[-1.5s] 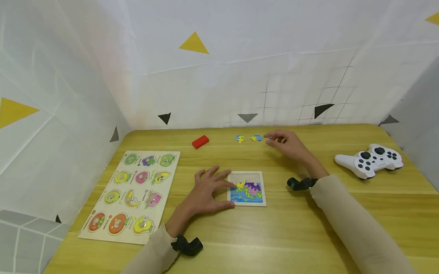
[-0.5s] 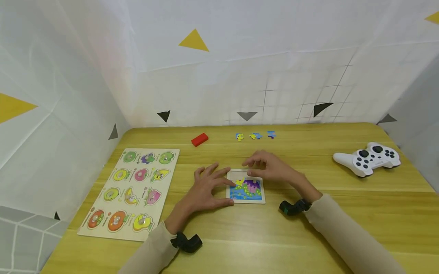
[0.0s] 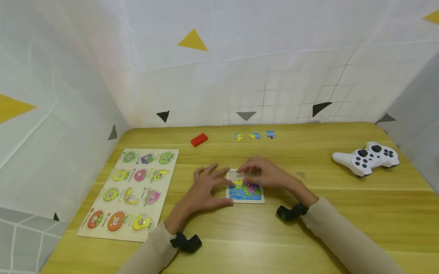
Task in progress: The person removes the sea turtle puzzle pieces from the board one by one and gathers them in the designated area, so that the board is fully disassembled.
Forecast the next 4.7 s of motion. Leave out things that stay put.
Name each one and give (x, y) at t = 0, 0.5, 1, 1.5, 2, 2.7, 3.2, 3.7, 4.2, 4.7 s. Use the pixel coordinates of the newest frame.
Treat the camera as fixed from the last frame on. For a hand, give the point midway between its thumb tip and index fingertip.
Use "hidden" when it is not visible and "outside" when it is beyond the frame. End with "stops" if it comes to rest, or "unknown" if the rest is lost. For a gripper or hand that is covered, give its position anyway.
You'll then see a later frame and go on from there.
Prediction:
blue and yellow puzzle piece: (235, 183) (235, 183) (235, 183) (235, 183) (236, 185) (235, 185) (236, 183) (238, 177) (242, 168) (243, 159)
left hand: (238, 195) (238, 192) (237, 184) (237, 184) unknown
right hand: (245, 177) (242, 183) (242, 186) (242, 186) (242, 186) (241, 186) (241, 183) (245, 176) (250, 168) (249, 159)

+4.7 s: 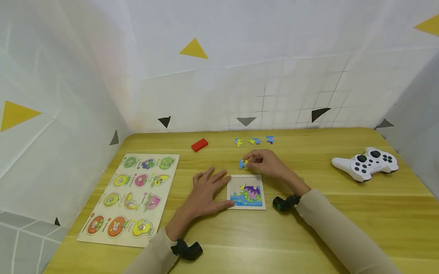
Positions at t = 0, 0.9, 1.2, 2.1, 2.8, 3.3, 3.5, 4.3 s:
blue and yellow puzzle piece: (244, 164) (243, 162) (243, 160) (240, 154) stops
right hand: (249, 164) (248, 163) (248, 162) (245, 154) stops

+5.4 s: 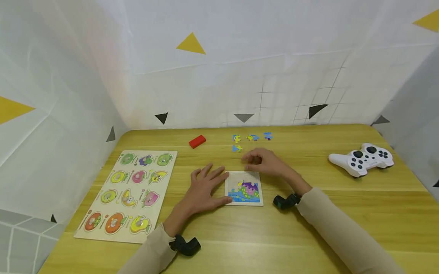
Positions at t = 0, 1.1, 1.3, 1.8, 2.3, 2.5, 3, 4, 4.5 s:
green, yellow and purple puzzle piece: (244, 188) (244, 188) (244, 188) (244, 187) (244, 187) (244, 187) (244, 186) (244, 183) (251, 172)
right hand: (248, 164) (245, 186) (245, 187) (245, 187) (245, 188) (245, 188) (245, 188) (246, 184) (254, 172)

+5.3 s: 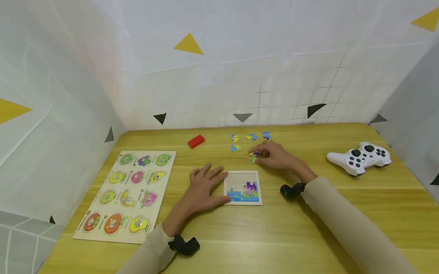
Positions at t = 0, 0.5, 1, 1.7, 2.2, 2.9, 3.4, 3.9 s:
green, yellow and purple puzzle piece: (254, 157) (252, 151) (251, 149) stops
right hand: (257, 157) (255, 151) (255, 148) (255, 148) (255, 147) (256, 147) (256, 146) (259, 153)

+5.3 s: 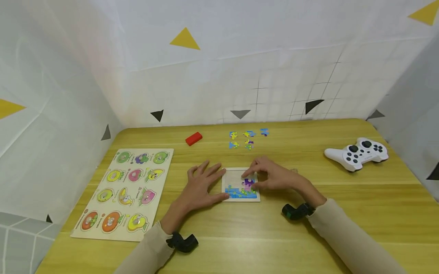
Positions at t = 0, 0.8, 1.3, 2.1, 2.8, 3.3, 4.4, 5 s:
purple and pink puzzle piece: (249, 183) (249, 183) (249, 183) (250, 183) (250, 183) (249, 182) (255, 171) (264, 161)
right hand: (252, 184) (253, 185) (252, 185) (252, 186) (252, 185) (252, 184) (259, 172) (267, 163)

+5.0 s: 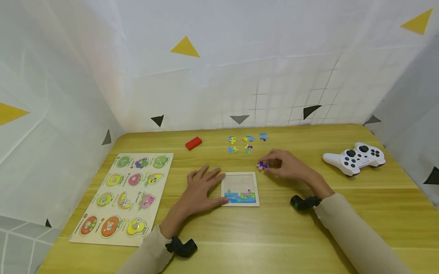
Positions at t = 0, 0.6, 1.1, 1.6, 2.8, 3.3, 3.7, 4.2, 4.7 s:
purple and pink puzzle piece: (263, 165) (266, 160) (267, 154) (264, 150) (262, 146) stops
right hand: (266, 167) (270, 161) (270, 155) (268, 151) (265, 151) (246, 177) (237, 193) (236, 197) (237, 197)

